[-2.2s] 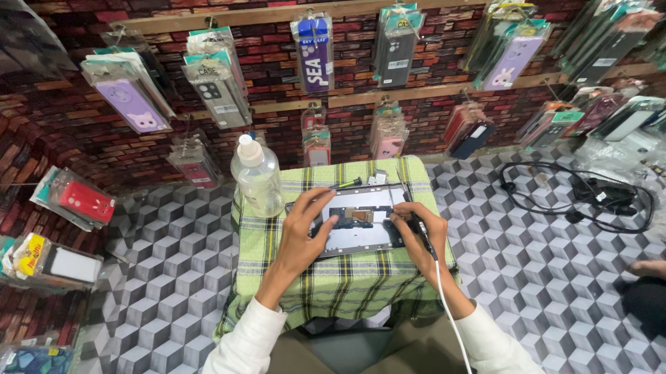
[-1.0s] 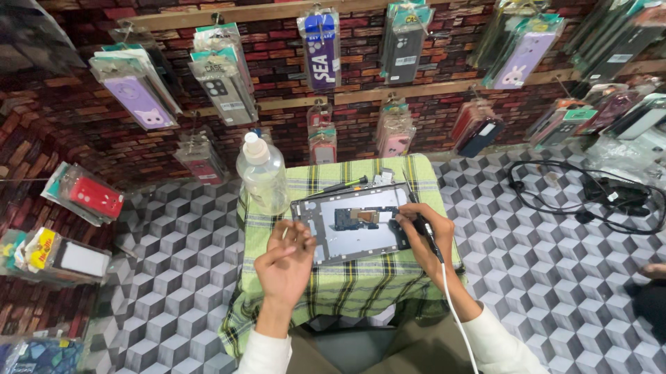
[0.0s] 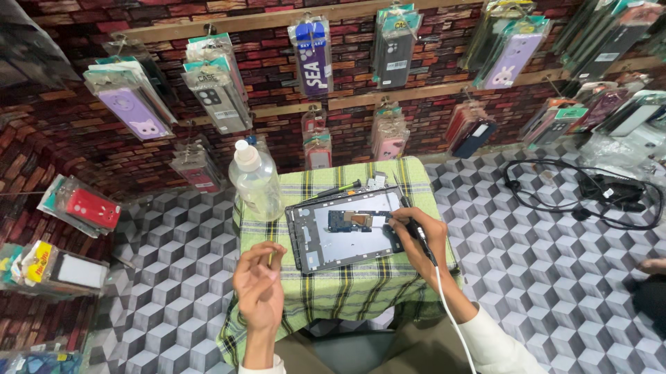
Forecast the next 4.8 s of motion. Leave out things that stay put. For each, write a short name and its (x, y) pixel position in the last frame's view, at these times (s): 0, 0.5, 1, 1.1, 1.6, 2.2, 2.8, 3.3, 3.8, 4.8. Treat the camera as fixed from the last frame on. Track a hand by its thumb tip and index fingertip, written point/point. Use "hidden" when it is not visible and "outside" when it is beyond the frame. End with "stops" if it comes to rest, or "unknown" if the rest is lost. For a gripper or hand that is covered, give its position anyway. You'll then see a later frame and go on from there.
black soldering iron with white cord: (418, 234) (421, 234) (421, 233) (420, 233) (425, 247) (416, 253) stops
left hand: (273, 276)/(269, 251) (325, 243)/(331, 222) (334, 226)/(337, 200) (336, 228)/(340, 207) (338, 223)/(338, 211) (337, 221)/(337, 207) stops
right hand: (393, 220)/(396, 213) (394, 221)/(397, 213) (394, 221)/(397, 213) (396, 221)/(399, 212) (403, 232)/(407, 225) (399, 241)/(407, 240) (398, 237)/(404, 238) stops

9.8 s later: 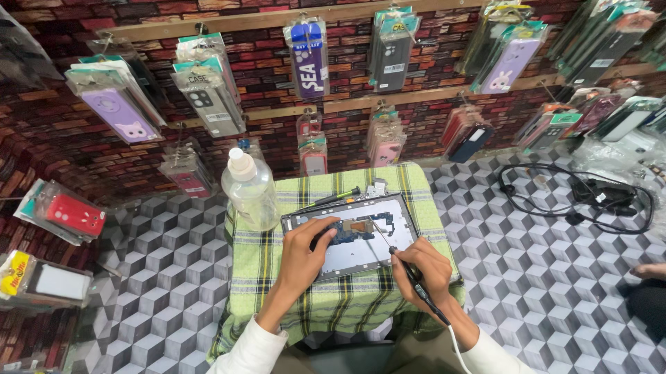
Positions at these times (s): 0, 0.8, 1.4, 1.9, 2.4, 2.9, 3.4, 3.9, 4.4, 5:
right hand: (395, 253)/(399, 255) (395, 254)/(397, 256) (393, 256)/(395, 258) (392, 255)/(396, 257) (395, 255)/(399, 257) (399, 256)/(404, 258) (399, 256)/(402, 258) (399, 256)/(402, 258) (387, 259)/(393, 259) (382, 261)/(388, 257)

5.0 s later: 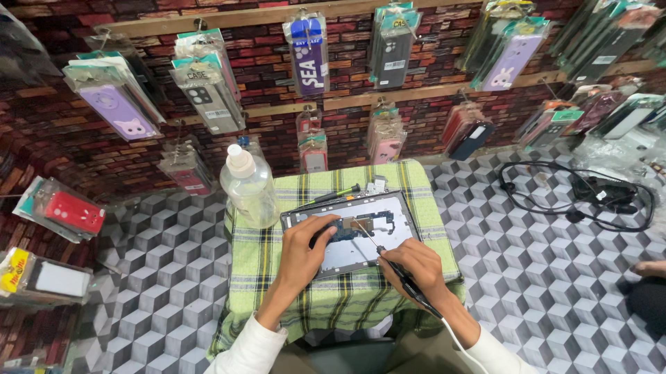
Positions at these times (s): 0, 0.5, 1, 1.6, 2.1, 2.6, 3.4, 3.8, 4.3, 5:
right hand: (380, 259)/(386, 254) (377, 261)/(385, 255) (381, 266)/(382, 255) (389, 260)/(390, 254) (388, 260)/(389, 255) (388, 259)/(389, 254) (396, 260)/(398, 254) (400, 260)/(401, 255) stops

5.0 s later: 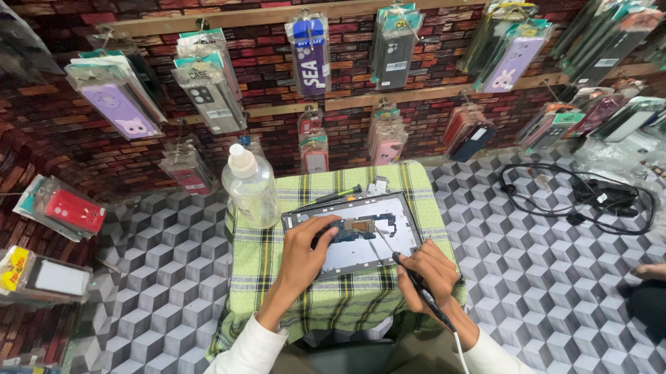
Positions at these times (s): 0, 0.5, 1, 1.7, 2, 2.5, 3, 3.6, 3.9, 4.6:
black soldering iron with white cord: (414, 277) (415, 279) (414, 280) (415, 283) (414, 283) (413, 287) (412, 286) (409, 286) (407, 286) (403, 286)
right hand: (404, 264)/(406, 259) (404, 266)/(406, 261) (403, 266)/(405, 263) (404, 273)/(406, 268) (402, 273)/(405, 268) (401, 278)/(402, 269) (400, 277)/(401, 269) (398, 274)/(398, 267) (396, 274)/(396, 268) (391, 273)/(389, 266)

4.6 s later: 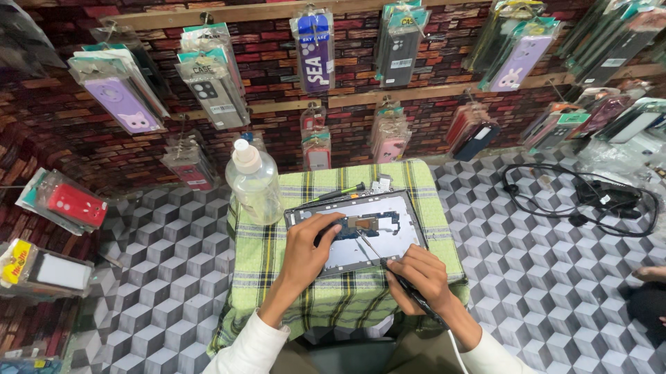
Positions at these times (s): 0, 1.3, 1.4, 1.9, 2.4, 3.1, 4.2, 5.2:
right hand: (393, 271)/(392, 263) (385, 269)/(385, 260) (384, 270)/(383, 261) (382, 268)/(381, 261) (386, 266)/(387, 259) (392, 261)/(393, 254) (399, 264)/(400, 258) (399, 259)/(400, 253)

